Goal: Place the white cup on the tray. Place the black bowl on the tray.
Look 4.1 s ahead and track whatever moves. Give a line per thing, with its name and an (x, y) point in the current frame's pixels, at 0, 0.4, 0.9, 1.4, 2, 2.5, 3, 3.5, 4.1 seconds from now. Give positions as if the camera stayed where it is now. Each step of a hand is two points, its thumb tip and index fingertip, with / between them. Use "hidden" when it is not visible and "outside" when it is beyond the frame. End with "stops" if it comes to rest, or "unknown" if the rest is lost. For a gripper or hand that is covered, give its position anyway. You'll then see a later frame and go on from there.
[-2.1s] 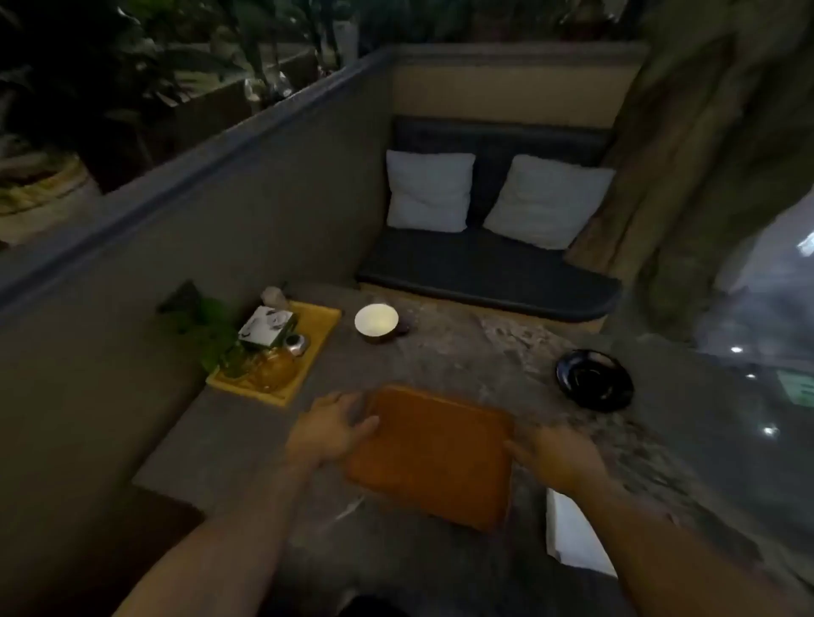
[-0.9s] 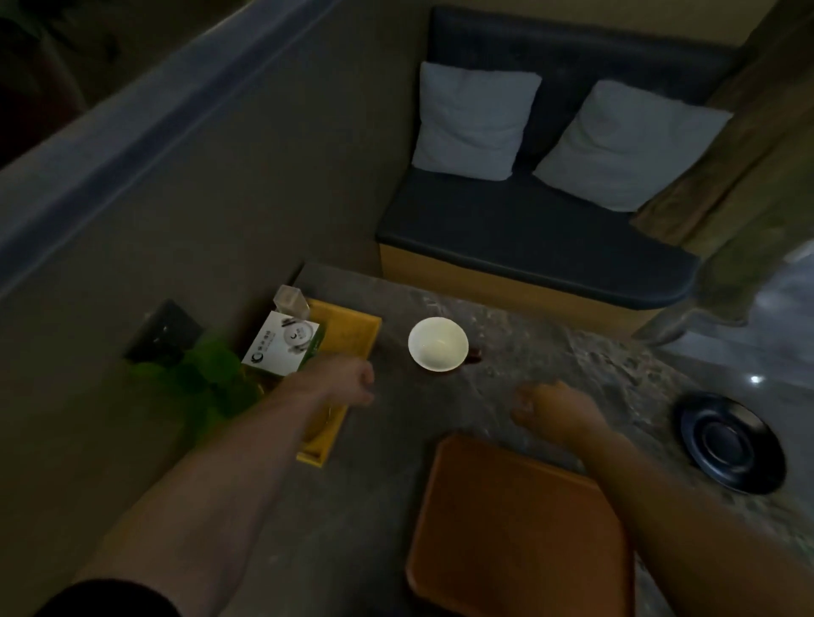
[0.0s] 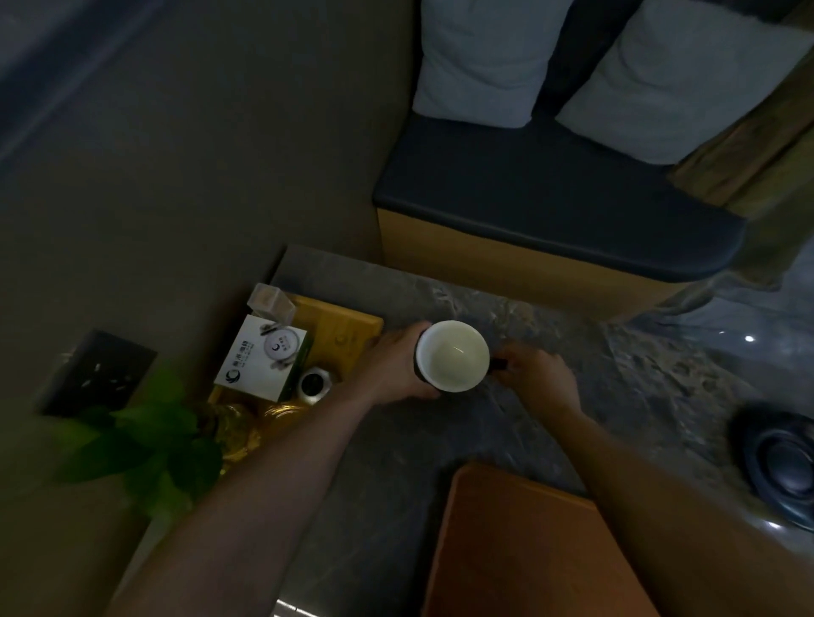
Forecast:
cup with white interior and dark handle: (453, 356) (455, 372) (482, 471) (491, 513) stops
left hand: (446, 396)/(437, 325) (441, 413)/(441, 338) (457, 503)/(468, 422) (468, 533)/(487, 458) (457, 523)/(461, 459) (467, 612)/(455, 562) outside outside outside/(683, 596)
right hand: (495, 369)/(490, 358) (496, 394)/(490, 386) (513, 520)/(511, 504) (517, 568)/(531, 572) (514, 576)/(522, 565) outside outside outside outside

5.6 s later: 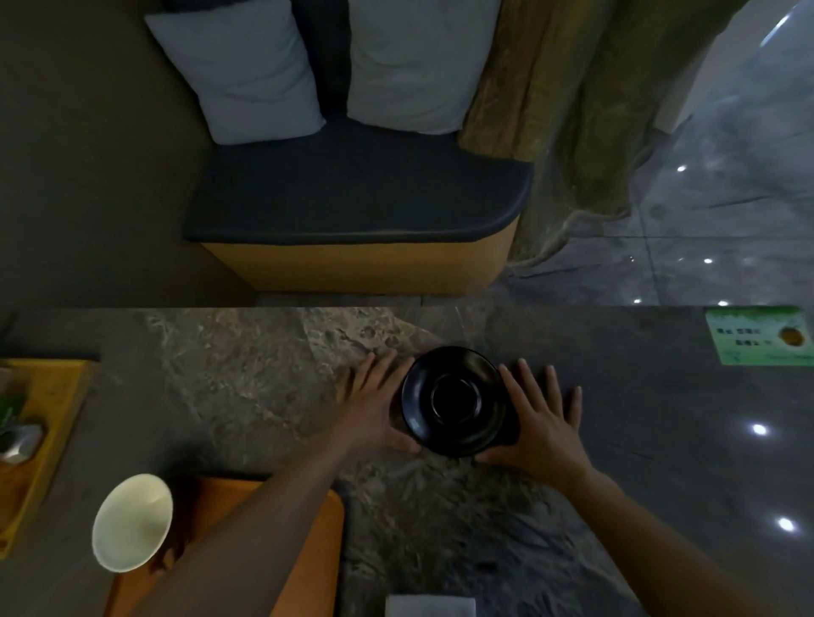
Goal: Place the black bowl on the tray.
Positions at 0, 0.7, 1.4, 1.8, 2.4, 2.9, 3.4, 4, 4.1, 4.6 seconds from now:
shallow black bowl: (454, 401) (452, 410) (384, 530) (323, 600) outside outside outside outside stops
left hand: (422, 448)/(408, 358) (428, 459)/(405, 365) (366, 591)/(333, 455) outside/(272, 507) outside/(209, 579) outside/(210, 577) outside/(218, 549) outside/(215, 547) outside/(210, 554) outside/(202, 565)
right hand: (473, 457)/(503, 368) (470, 468)/(497, 373) (422, 588)/(456, 457) outside/(396, 519) outside/(324, 587) outside/(314, 590) outside/(317, 562) outside/(322, 554) outside/(326, 560) outside/(329, 576)

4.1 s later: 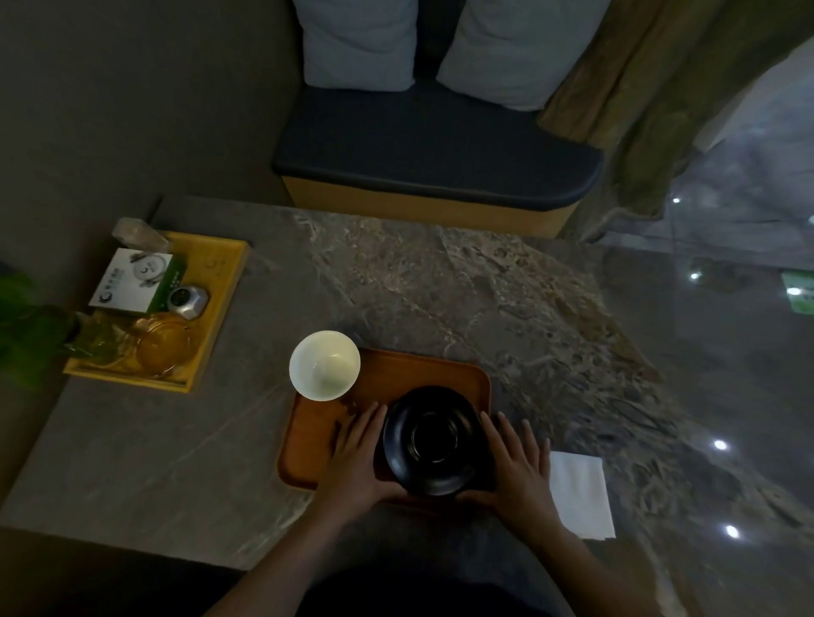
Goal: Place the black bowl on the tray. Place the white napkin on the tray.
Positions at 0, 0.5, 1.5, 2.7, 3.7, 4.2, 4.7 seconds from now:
folded white napkin: (576, 495) (576, 495) (576, 495) (571, 503) (528, 533) (376, 487) (314, 461)
left hand: (414, 489)/(382, 402) (409, 487)/(379, 408) (486, 533)/(473, 513) (544, 482)/(543, 464) (499, 511)/(485, 487) (332, 456)/(335, 447) (283, 430)/(286, 415)
right hand: (455, 490)/(488, 413) (446, 487)/(486, 427) (601, 521)/(599, 488) (599, 514)/(597, 463) (556, 490)/(563, 480) (404, 446)/(421, 429) (339, 443)/(345, 432)

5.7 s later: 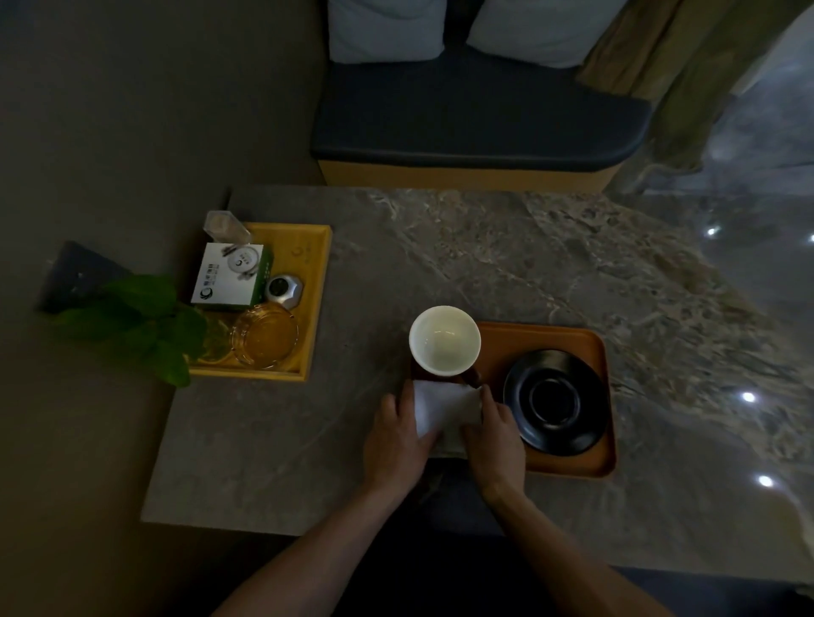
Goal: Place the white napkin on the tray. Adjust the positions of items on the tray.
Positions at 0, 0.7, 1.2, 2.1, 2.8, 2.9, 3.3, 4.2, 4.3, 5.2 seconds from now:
left hand: (441, 429)/(408, 378) (419, 454)/(419, 425) (407, 378)/(405, 336) (425, 370)/(434, 302) (425, 374)/(439, 300) (429, 375)/(440, 303) (442, 383)/(433, 311) (445, 382)/(436, 310) (445, 381)/(435, 310) (454, 413)/(435, 388)
right hand: (468, 421)/(487, 382) (468, 458)/(478, 417) (465, 395)/(481, 343) (455, 378)/(470, 309) (486, 368)/(487, 355) (490, 366)/(487, 354) (503, 352)/(491, 339) (508, 351)/(500, 338) (508, 351)/(500, 339) (567, 408)/(572, 382)

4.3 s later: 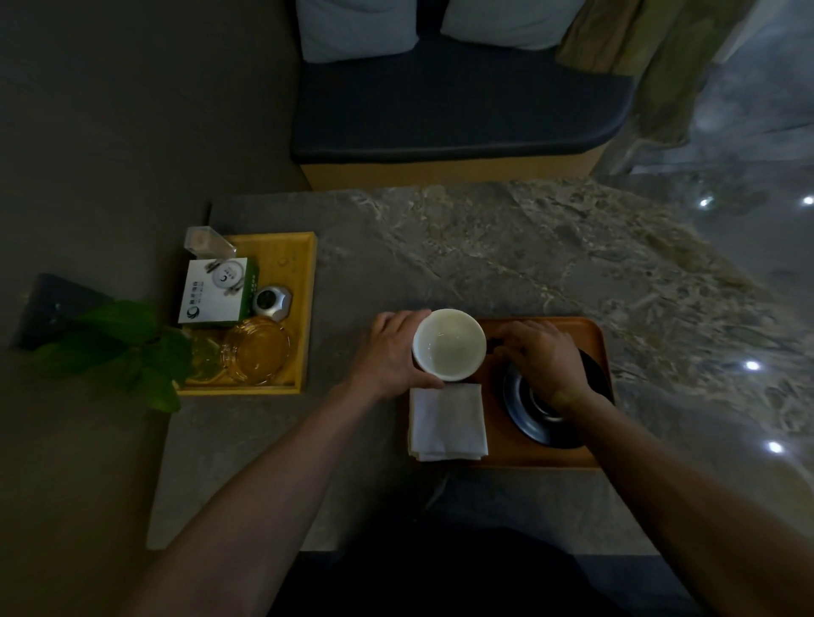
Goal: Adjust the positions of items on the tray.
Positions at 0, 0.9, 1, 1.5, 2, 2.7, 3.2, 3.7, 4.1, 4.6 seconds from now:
shallow black bowl: (551, 402) (551, 402) (551, 402) (578, 399) (572, 393) (563, 393) (560, 391) (557, 392) (555, 389) (552, 387)
left hand: (442, 383)/(427, 311) (453, 415)/(433, 391) (479, 423)/(465, 402) (532, 445)/(510, 368) (538, 439)/(500, 366) (532, 436)/(498, 366) (529, 435)/(496, 365) (527, 435)/(495, 364) (527, 432)/(494, 363) (522, 428)/(494, 360)
right hand: (503, 347)/(494, 335) (568, 400)/(571, 373) (588, 410)/(591, 379) (613, 442)/(615, 367) (594, 432)/(601, 357) (589, 429)/(600, 357) (586, 431)/(595, 358) stops

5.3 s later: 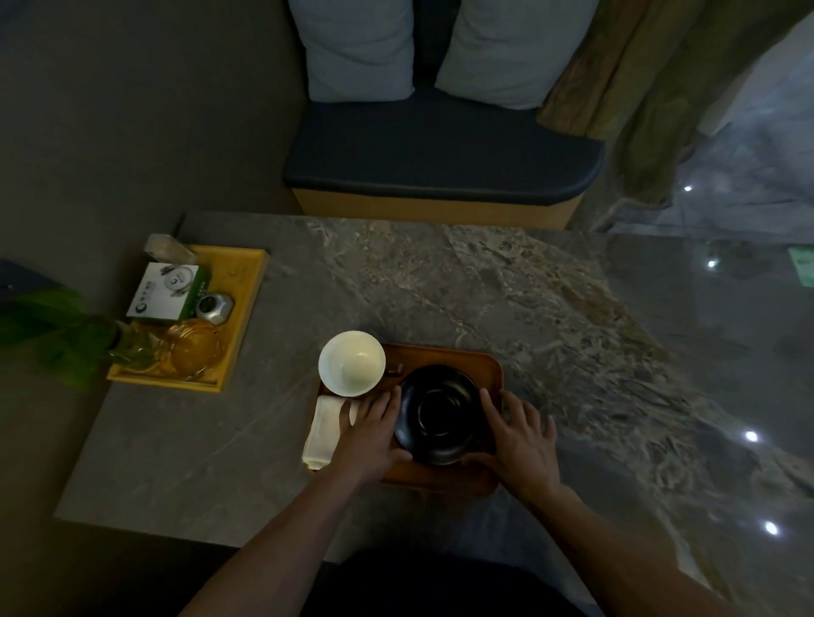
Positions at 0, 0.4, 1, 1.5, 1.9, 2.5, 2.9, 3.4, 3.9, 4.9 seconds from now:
folded white napkin: (328, 430) (328, 430) (328, 430) (337, 435) (338, 433) (340, 428) (344, 430) (346, 430) (342, 431) (339, 432)
left hand: (411, 449)/(397, 382) (388, 446)/(385, 402) (304, 463)/(319, 418) (306, 466)/(328, 410) (314, 458)/(329, 412) (317, 458)/(331, 407) (320, 450)/(334, 409) (328, 459)/(337, 410) (318, 463)/(333, 411) (319, 463)/(331, 406)
right hand: (462, 455)/(487, 387) (458, 454)/(477, 410) (362, 481)/(376, 441) (352, 469)/(367, 406) (356, 466)/(366, 403) (359, 461)/(367, 401) (371, 453)/(369, 399) (369, 460)/(366, 402) (363, 461)/(363, 406) (361, 461)/(370, 393)

